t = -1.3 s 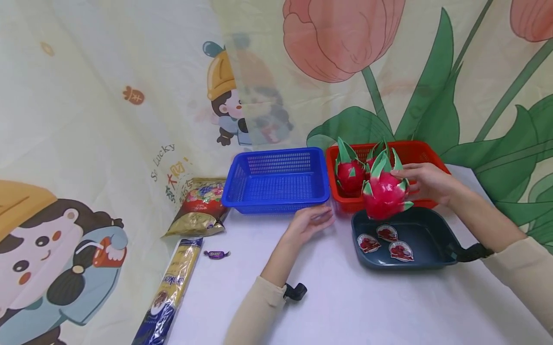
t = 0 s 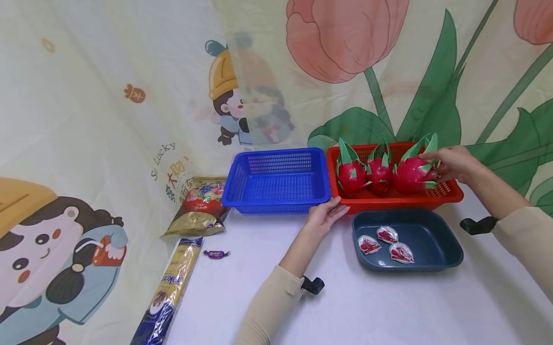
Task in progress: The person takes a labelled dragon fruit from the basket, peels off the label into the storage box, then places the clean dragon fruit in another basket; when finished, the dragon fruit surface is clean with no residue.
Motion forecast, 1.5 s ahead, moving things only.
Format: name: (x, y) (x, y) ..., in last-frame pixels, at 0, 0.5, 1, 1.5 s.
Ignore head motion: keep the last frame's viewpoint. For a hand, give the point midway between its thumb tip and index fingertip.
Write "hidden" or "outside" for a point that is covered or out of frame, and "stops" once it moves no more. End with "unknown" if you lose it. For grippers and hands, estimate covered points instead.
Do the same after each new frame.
right hand: (427, 158) (426, 166) (418, 174) unknown

